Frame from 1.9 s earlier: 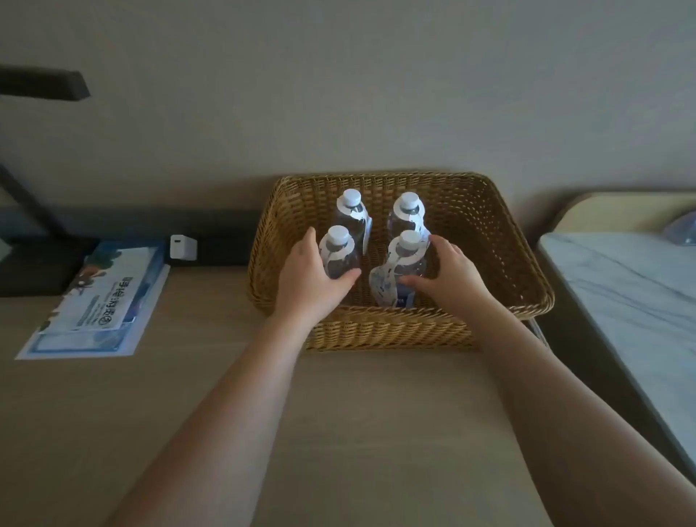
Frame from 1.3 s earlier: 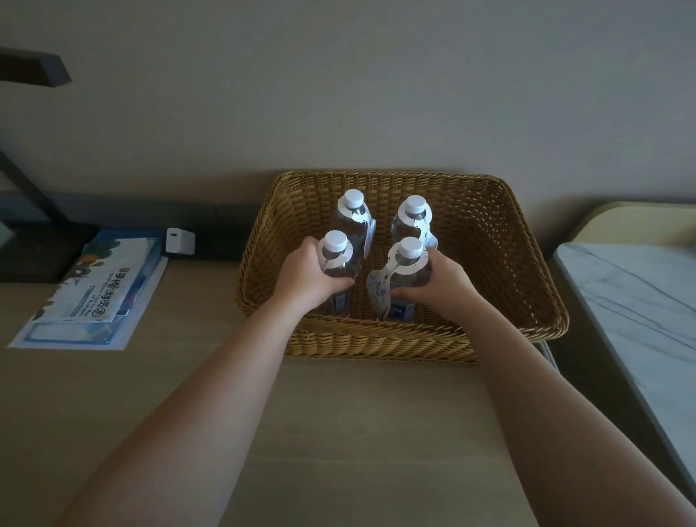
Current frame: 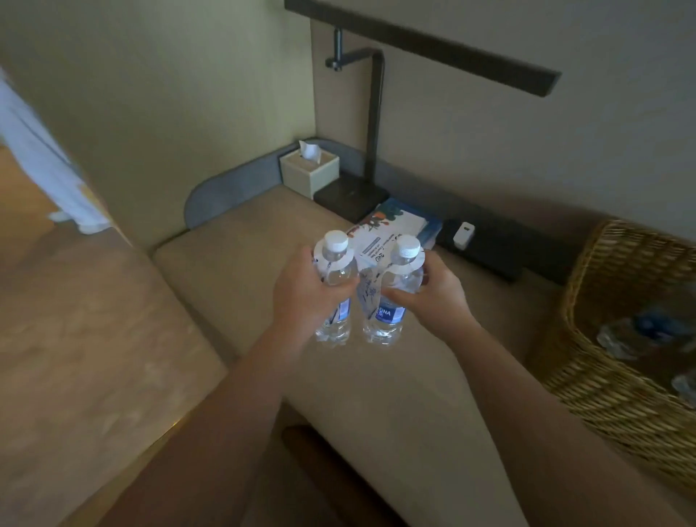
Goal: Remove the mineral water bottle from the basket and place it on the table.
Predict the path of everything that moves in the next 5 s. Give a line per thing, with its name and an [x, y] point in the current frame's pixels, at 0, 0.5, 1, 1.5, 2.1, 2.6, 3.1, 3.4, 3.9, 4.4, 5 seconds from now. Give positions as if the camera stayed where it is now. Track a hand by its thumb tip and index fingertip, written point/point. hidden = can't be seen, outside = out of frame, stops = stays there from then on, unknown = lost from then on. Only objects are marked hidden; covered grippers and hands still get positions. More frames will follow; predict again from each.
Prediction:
clear water bottle with blue label: [335, 291] [326, 303] stops
clear water bottle with blue label: [394, 291] [375, 302] stops
clear water bottle with blue label: [650, 326] [650, 326] [650, 326] [650, 326] [650, 326] [653, 316] [680, 270] [621, 203] [458, 268] [429, 331] [440, 343]
clear water bottle with blue label: [686, 386] [686, 386] [686, 386] [686, 386] [686, 386] outside outside outside [524, 264] [480, 338] [482, 348]
white paper bottle neck tag: [326, 261] [317, 282] [311, 293] [304, 304] stops
white paper bottle neck tag: [370, 287] [354, 304] [362, 292] stops
white paper bottle neck tag: outside outside outside outside outside outside outside outside [506, 265] [455, 333] [460, 352]
white paper bottle neck tag: outside outside outside outside outside outside outside outside [561, 292] [500, 366] [493, 378]
left hand: [362, 276]/[329, 258] [346, 296]/[316, 273] [356, 267]/[315, 222] [597, 316]/[571, 250] outside/[688, 260] outside/[682, 274] outside outside/[650, 154] [506, 270]/[473, 229] [459, 339]/[433, 303] [454, 357]/[456, 309]
right hand: [382, 289]/[402, 254] [365, 305]/[385, 267] [397, 279]/[426, 244] [664, 338]/outside outside outside outside outside [544, 256]/[567, 227] [478, 340]/[501, 307] [478, 348]/[511, 334]

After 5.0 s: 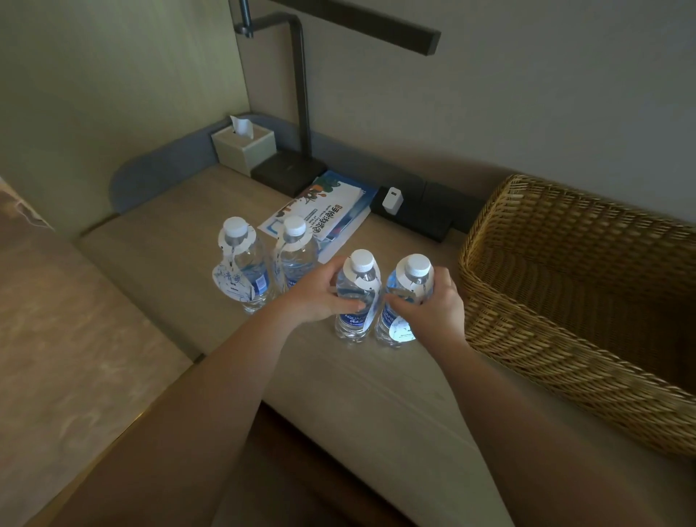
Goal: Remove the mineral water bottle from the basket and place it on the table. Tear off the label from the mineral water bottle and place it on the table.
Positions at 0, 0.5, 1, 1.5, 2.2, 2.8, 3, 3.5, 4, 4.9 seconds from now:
clear water bottle with blue label: [405, 301] [419, 322] [446, 365] [450, 366] [473, 374] stops
white paper bottle neck tag: [405, 324] [421, 346] [458, 394] [489, 395] [579, 469] [566, 491] [607, 517] [644, 521] stops
left hand: [365, 307]/[366, 264] [378, 299]/[371, 256] [449, 377]/[444, 321] [461, 377]/[452, 327] [491, 386]/[468, 341] [506, 380]/[482, 336] [503, 379]/[479, 339] [507, 379]/[483, 338] [454, 383]/[418, 331] [354, 307]/[354, 264]
right hand: [387, 297]/[416, 281] [401, 316]/[430, 296] [436, 372]/[486, 326] [498, 404]/[497, 400] [594, 482]/[600, 478] [546, 523]/[558, 494] outside/[595, 520] outside [496, 472]/[494, 446] [374, 311]/[381, 273]

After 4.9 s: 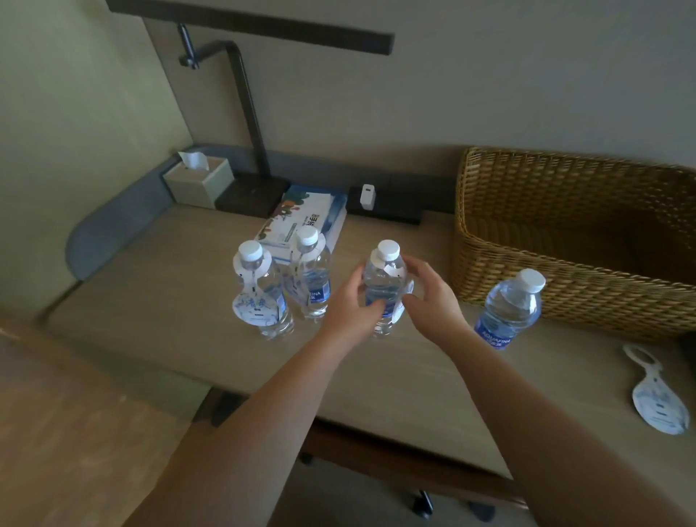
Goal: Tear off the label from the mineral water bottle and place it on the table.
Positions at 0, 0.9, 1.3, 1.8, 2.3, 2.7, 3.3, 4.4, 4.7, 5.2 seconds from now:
clear water bottle with blue label: [311, 275] [311, 275] [311, 275] [311, 275] [311, 275] [311, 275] [311, 275] [316, 270] [321, 267] [326, 272]
clear water bottle with blue label: [384, 287] [392, 294] [404, 293] stops
white paper bottle neck tag: [293, 276] [293, 276] [293, 276] [293, 276] [293, 276] [293, 276] [293, 276] [295, 265] [304, 268] [315, 280]
white paper bottle neck tag: [405, 288] [403, 283] [467, 260] [586, 354] [568, 383] [602, 386] [617, 383] [611, 384] stops
left hand: [386, 295]/[371, 256] [390, 287]/[380, 257] [407, 284]/[391, 262] [426, 278]/[399, 265] [424, 281]/[397, 268] [422, 281]/[400, 274] [425, 283]/[400, 270] [329, 298]/[295, 255] [323, 283]/[299, 240] [324, 288]/[299, 242]
right hand: [404, 293]/[399, 258] [416, 273]/[415, 276] [485, 253]/[482, 251] [606, 348]/[604, 344] [557, 402]/[566, 379] [582, 405]/[592, 382] [594, 399]/[598, 381] [335, 293]/[338, 270] [334, 273]/[327, 259] [351, 254]/[333, 254]

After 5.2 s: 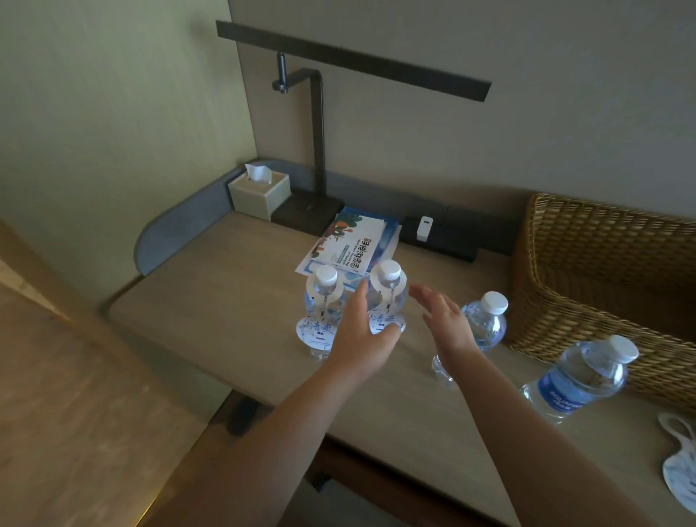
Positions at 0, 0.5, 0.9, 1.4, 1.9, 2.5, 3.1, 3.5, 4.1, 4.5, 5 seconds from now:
clear water bottle with blue label: [386, 302] [386, 313] [387, 317] [383, 323] [389, 323] [402, 326] [404, 327] [407, 327] stops
white paper bottle neck tag: [385, 313] [396, 326] [401, 332] [411, 306] [571, 311] [643, 447] stops
left hand: [397, 324]/[373, 273] [386, 327]/[391, 299] [381, 333]/[378, 296] [401, 324]/[382, 281] [412, 323]/[384, 289] [426, 328]/[398, 295] [428, 327]/[398, 296] [432, 330]/[395, 292] [327, 328]/[330, 319] [321, 319]/[326, 294] [310, 301]/[300, 273]
right hand: [423, 291]/[403, 288] [415, 306]/[398, 289] [408, 335]/[407, 338] [418, 298]/[414, 295] [582, 309]/[583, 294] [657, 448]/[664, 443] [625, 471]/[630, 452] [589, 468]/[601, 441] [363, 361]/[363, 332] [333, 327]/[346, 290] [342, 322]/[339, 324]

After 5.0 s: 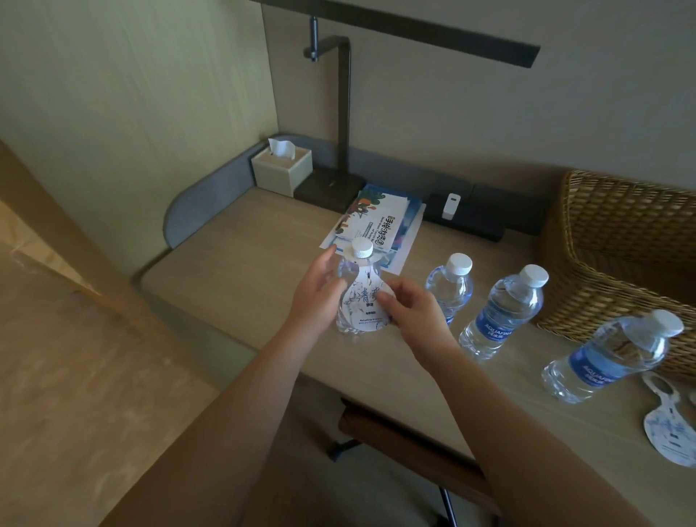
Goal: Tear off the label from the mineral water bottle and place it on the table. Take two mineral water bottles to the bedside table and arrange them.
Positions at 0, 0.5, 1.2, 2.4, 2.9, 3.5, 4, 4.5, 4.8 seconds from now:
clear water bottle with blue label: [357, 288] [356, 289] [418, 353] [597, 406] [598, 404] [548, 384] [554, 386] outside outside
clear water bottle with blue label: [609, 356] [609, 356] [609, 356] [609, 356] [609, 356] [612, 356] [628, 380] outside outside
white paper bottle neck tag: [365, 302] [387, 271] [537, 354] outside stops
left hand: [346, 271]/[336, 244] [383, 290]/[362, 249] [451, 364]/[421, 319] [670, 434]/[622, 369] [669, 436]/[623, 372] [617, 405]/[561, 348] [630, 415]/[572, 348] outside outside
right hand: [378, 293]/[375, 295] [400, 257]/[396, 256] [554, 352]/[547, 349] outside [682, 452]/[692, 427] [595, 356]/[633, 315] [607, 374]/[650, 348] outside outside

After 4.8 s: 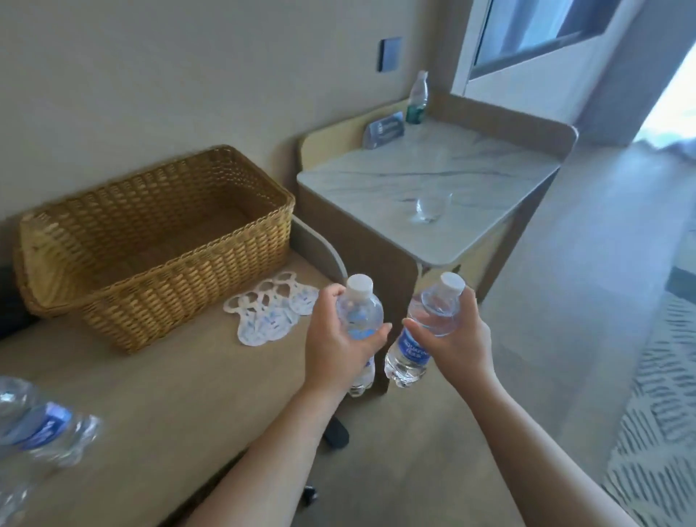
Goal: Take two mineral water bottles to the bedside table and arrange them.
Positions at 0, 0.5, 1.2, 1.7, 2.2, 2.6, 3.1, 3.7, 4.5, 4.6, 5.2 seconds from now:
clear water bottle with blue label: [359, 331] [671, 317] outside outside outside outside outside outside outside outside outside
clear water bottle with blue label: [424, 329] outside outside outside outside outside outside outside outside outside outside
left hand: [392, 326]/[352, 292] outside/[678, 276] outside outside outside outside outside outside outside outside outside
right hand: [402, 323]/[439, 287] outside outside outside outside outside outside outside outside outside outside

